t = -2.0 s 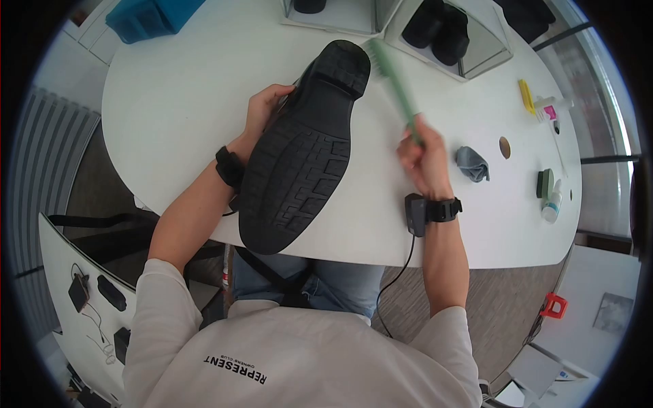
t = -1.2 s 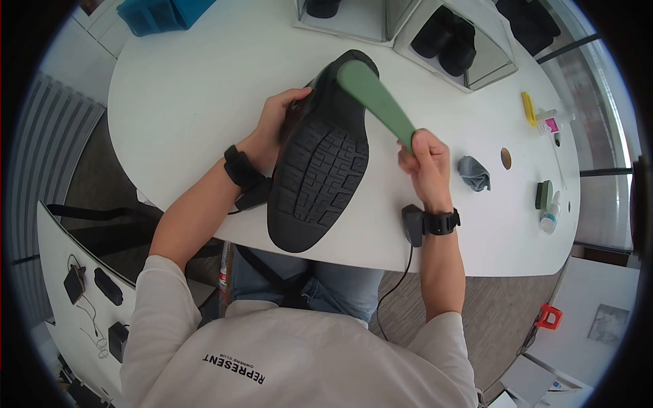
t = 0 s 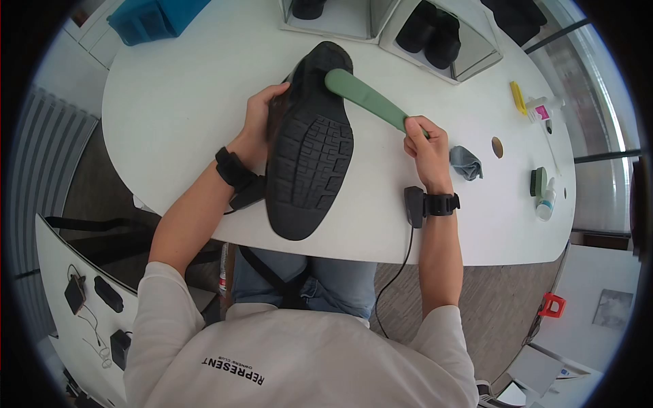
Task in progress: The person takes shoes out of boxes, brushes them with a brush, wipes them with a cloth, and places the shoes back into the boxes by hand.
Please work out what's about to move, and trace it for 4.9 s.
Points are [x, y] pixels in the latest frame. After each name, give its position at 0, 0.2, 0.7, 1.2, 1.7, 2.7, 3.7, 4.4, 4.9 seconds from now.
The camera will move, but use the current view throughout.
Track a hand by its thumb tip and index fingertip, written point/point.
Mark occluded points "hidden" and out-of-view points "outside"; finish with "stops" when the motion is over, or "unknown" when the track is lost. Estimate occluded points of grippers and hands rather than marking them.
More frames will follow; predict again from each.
black leather shoe: [311, 141] [311, 137] [311, 138] [309, 134] [309, 133] [305, 126] [300, 122] stops
green long-handled brush: [374, 103] [371, 102] [366, 111] [364, 106] [366, 126] [377, 119] [361, 132] [364, 135] [355, 126]
left hand: [286, 80]/[307, 90] [285, 78]/[307, 90] [286, 81]/[307, 90] [277, 78]/[300, 85] [279, 78]/[300, 85] [268, 74]/[293, 80] [267, 75]/[291, 79] stops
right hand: [414, 120]/[406, 130] [412, 121]/[403, 135] [404, 121]/[396, 142] [401, 121]/[393, 142] [406, 124]/[396, 146] [402, 125]/[401, 148] [396, 133]/[397, 155] [397, 137]/[403, 159] [393, 128]/[395, 150]

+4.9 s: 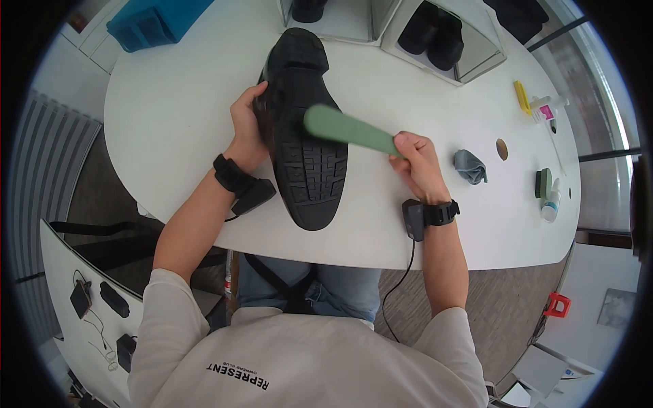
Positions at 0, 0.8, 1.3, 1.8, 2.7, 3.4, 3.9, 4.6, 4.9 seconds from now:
black leather shoe: [300, 130] [303, 126] [308, 128] [303, 126] [312, 122] [317, 109] [319, 120] [314, 130] [307, 134]
green long-handled brush: [357, 133] [358, 175] [365, 118] [359, 166] [386, 100] [437, 102] [432, 120] stops
left hand: [263, 79]/[289, 81] [262, 80]/[288, 82] [266, 82]/[291, 83] [264, 82]/[288, 83] [263, 77]/[286, 75] [276, 76]/[293, 79] [290, 78]/[301, 80] [276, 88]/[290, 76] [272, 89]/[289, 80]
right hand: [396, 133]/[398, 156] [402, 148]/[404, 168] [405, 130]/[400, 152] [393, 156]/[397, 173] [421, 119]/[409, 134] [449, 124]/[448, 116] [435, 135]/[434, 131] stops

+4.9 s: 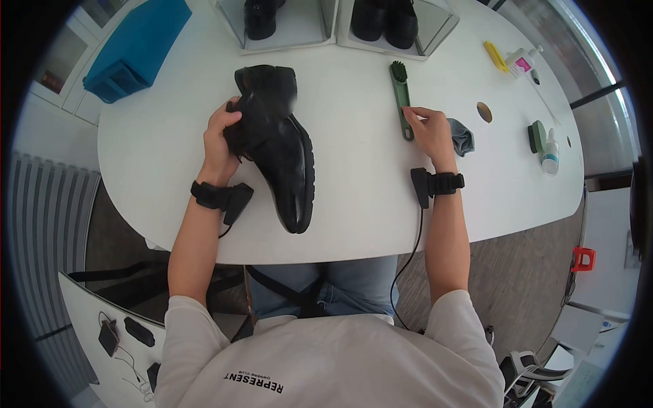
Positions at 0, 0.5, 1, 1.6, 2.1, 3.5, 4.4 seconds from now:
black leather shoe: [278, 143] [285, 144] [302, 140] [303, 139] [299, 132] [290, 139] [285, 145]
gray-blue cloth: [461, 138] [454, 138] [398, 147] [373, 148] [299, 165] [345, 191] [298, 202]
left hand: [235, 111]/[250, 98] [245, 112]/[258, 98] [282, 130]/[288, 95] [279, 127]/[286, 95] [279, 128]/[281, 97] [275, 123]/[258, 108] [259, 126]/[271, 99]
right hand: [410, 111]/[409, 107] [453, 127]/[461, 125] [425, 124]/[418, 117] [383, 152]/[383, 137] [313, 179]/[304, 168] [359, 212]/[351, 200] [323, 223]/[310, 211]

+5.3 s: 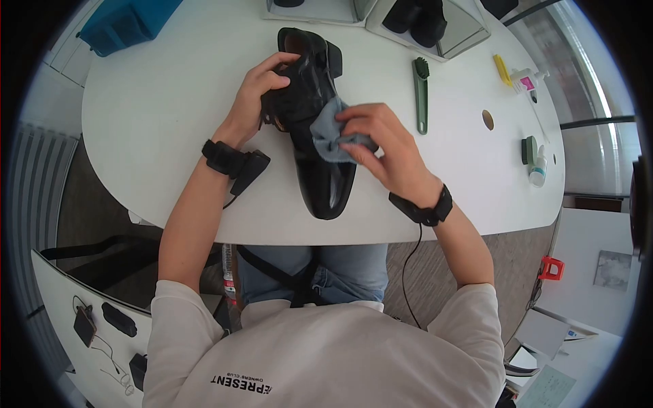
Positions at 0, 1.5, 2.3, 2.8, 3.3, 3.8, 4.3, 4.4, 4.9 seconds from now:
black leather shoe: [310, 122] [308, 122] [313, 129] [305, 121] [305, 121] [303, 102] [305, 123] stops
gray-blue cloth: [334, 133] [314, 181] [301, 94] [288, 39] [323, 66] [297, 144] [297, 52] [306, 38] [321, 31]
left hand: [282, 77]/[301, 62] [277, 54]/[301, 68] [264, 55]/[298, 68] [270, 61]/[291, 72] [271, 62]/[291, 71] [286, 62]/[302, 74] [277, 65]/[292, 79] [279, 64]/[294, 80] [283, 66]/[296, 82]
right hand: [348, 150]/[351, 131] [341, 219]/[330, 208] [320, 107]/[313, 92] [291, 45]/[295, 33] [324, 71]/[331, 59] [317, 160]/[307, 145] [309, 60]/[308, 46] [312, 42]/[315, 31] [323, 32]/[329, 30]

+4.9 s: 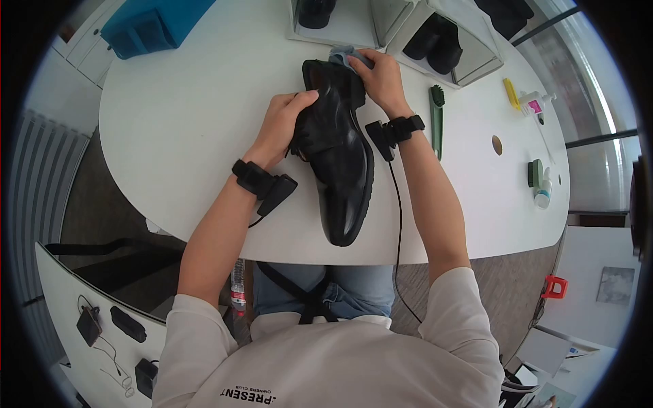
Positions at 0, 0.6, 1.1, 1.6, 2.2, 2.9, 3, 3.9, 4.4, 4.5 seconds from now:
black leather shoe: [335, 149] [336, 157] [340, 159] [340, 162] [342, 161] [340, 165] [338, 165] [334, 169] [341, 166] [342, 165]
gray-blue cloth: [347, 57] [366, 105] [373, 73] [377, 81] [351, 65] [366, 91] [368, 102] [347, 84] [367, 74] [372, 77]
left hand: [313, 92]/[324, 108] [322, 95]/[333, 114] [329, 102]/[337, 122] [330, 101]/[337, 120] [332, 100]/[336, 120] [335, 105]/[344, 115] [332, 107]/[341, 119] [327, 104]/[334, 118] [334, 105]/[341, 122] [336, 106]/[342, 123]
right hand: [349, 58]/[354, 56] [369, 114]/[373, 105] [368, 75]/[372, 76] [368, 81]/[367, 86] [347, 68]/[344, 72] [369, 104]/[364, 91] [369, 121]/[365, 108] [345, 87]/[347, 79] [370, 68]/[370, 72] [374, 75]/[378, 81]

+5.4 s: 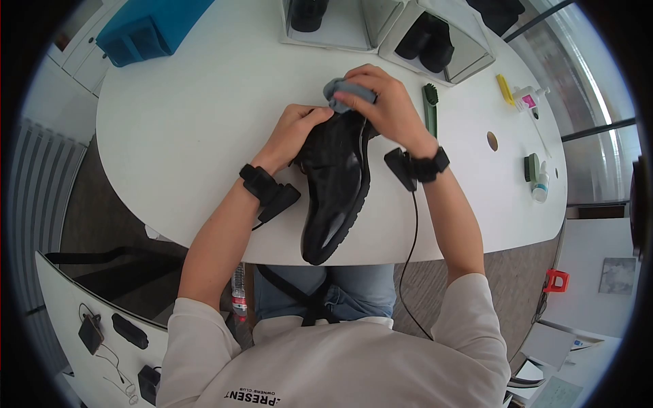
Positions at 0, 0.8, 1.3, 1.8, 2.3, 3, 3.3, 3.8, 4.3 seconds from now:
black leather shoe: [334, 169] [338, 168] [338, 169] [334, 173] [335, 166] [332, 188] [336, 173] stops
gray-blue cloth: [345, 94] [368, 80] [381, 87] [346, 138] [296, 248] [338, 165] [343, 126] [364, 88] [371, 82]
right hand: [343, 98]/[347, 86] [361, 82]/[366, 89] [380, 95]/[375, 88] [353, 158]/[344, 143] [317, 297]/[299, 287] [353, 183]/[337, 163] [351, 132]/[343, 115] [367, 91]/[363, 81] [371, 84]/[370, 80]

